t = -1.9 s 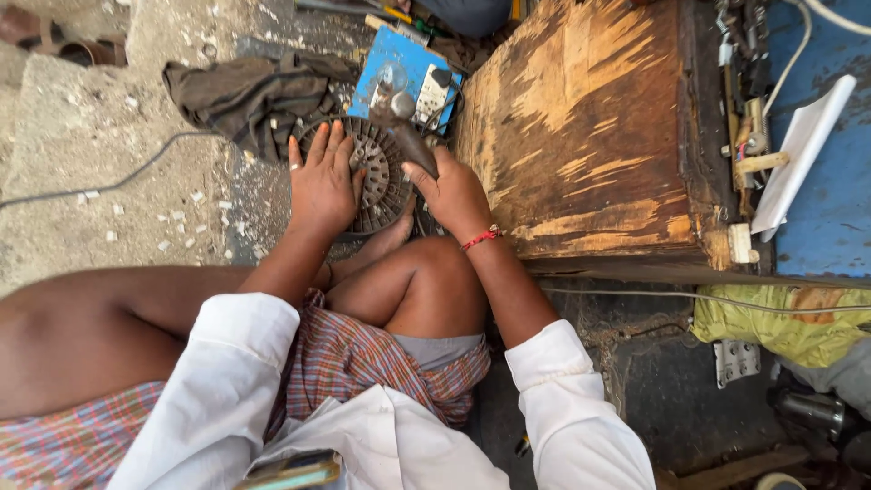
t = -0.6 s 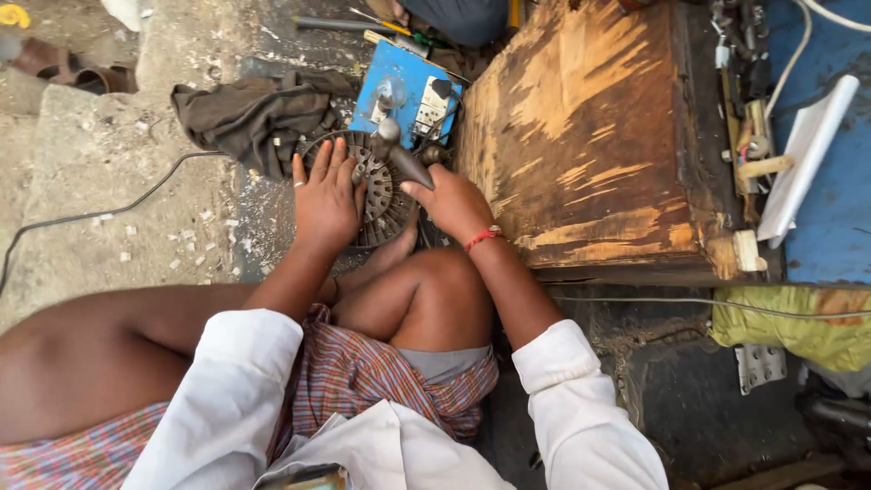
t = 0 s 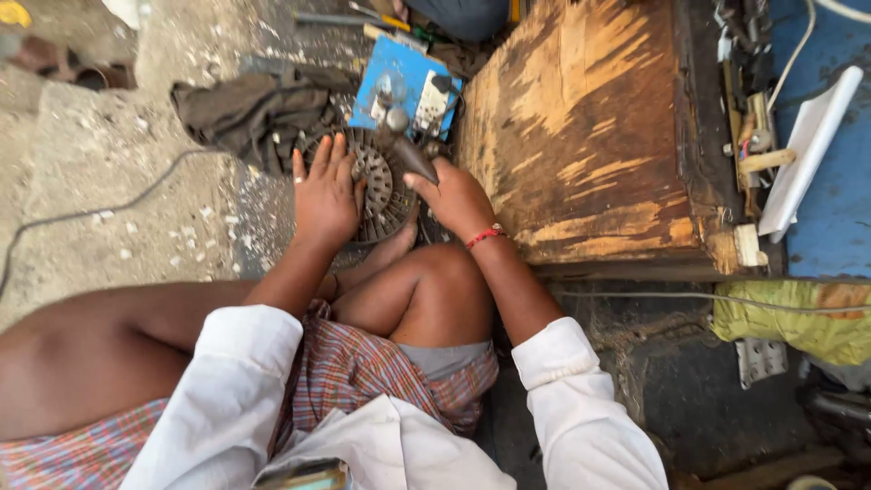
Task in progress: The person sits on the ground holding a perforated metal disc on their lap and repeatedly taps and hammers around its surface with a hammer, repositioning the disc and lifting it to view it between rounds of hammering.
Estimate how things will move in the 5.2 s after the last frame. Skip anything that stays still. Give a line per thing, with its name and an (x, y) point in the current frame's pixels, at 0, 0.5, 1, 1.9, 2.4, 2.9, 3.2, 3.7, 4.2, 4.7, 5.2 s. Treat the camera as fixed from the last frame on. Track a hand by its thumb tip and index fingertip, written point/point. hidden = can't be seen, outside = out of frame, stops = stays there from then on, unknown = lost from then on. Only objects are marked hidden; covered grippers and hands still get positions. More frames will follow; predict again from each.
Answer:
hammer with dark handle: (404, 144) (393, 150) (396, 153) (401, 170) (378, 137) (380, 133) (366, 138) (402, 128) (418, 123) (398, 148) (403, 148)
perforated round metal disc: (358, 185) (355, 185) (355, 185) (353, 187) (351, 183) (353, 183) (353, 185) (357, 180) (345, 179) stops
left hand: (362, 181)/(349, 152) (361, 179)/(348, 154) (360, 178)/(348, 155) (361, 178)/(348, 158) (356, 180)/(341, 157) (357, 182)/(344, 160) (360, 178)/(345, 158) (363, 177)/(345, 159) (346, 174)/(334, 169) (337, 176)/(333, 166) (355, 172)/(332, 136)
right hand: (407, 179)/(430, 179) (401, 185)/(423, 182) (403, 184)/(428, 184) (407, 199)/(434, 202) (381, 171)/(405, 174) (383, 170)/(407, 166) (377, 168)/(401, 165) (400, 161)/(412, 163) (408, 152)/(406, 159) (400, 181)/(420, 187) (404, 184)/(426, 186)

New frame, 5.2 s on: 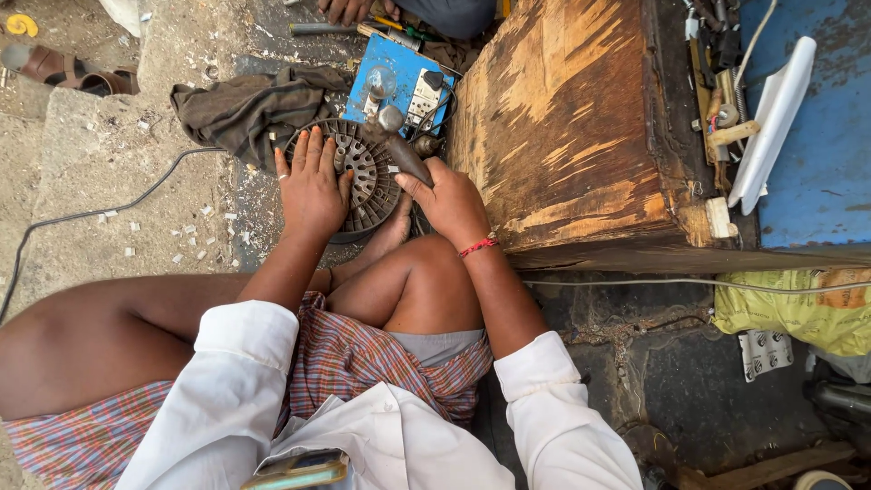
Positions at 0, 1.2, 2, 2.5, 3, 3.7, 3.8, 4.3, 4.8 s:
hammer with dark handle: (397, 144) (398, 149) (389, 150) (399, 131) (385, 136) (380, 126) (365, 141) (367, 126) (364, 135)
right hand: (399, 180)/(421, 182) (403, 181)/(426, 179) (396, 174)/(422, 176) (394, 160)/(414, 161) (388, 166)/(413, 168) (377, 158)/(403, 160) (372, 166)/(397, 165) (366, 159)/(391, 159) (367, 168)/(389, 166)

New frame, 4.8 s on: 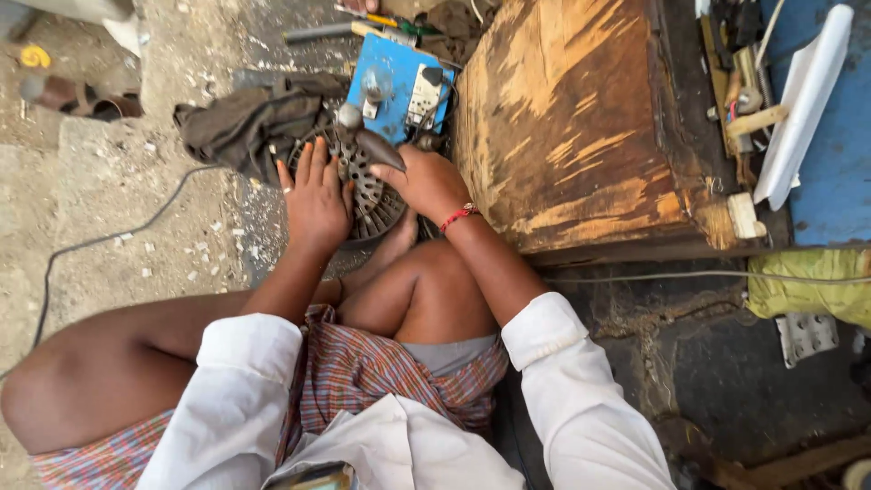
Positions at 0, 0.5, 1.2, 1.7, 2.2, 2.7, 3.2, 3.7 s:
hammer with dark handle: (366, 139) (383, 154) (392, 136) (384, 149) (394, 139) (380, 133) (385, 110) (405, 113)
left hand: (349, 181)/(331, 155) (350, 181)/(334, 158) (352, 182)/(336, 159) (352, 182)/(336, 161) (351, 181)/(336, 162) (351, 180)/(336, 160) (348, 182)/(328, 157) (343, 171)/(320, 172)
right hand: (371, 172)/(395, 168) (388, 178)/(415, 173) (395, 169)/(422, 159) (387, 175)/(417, 175) (390, 171)/(418, 171) (386, 165)/(413, 167) (384, 146)/(394, 154) (397, 142)/(394, 152)

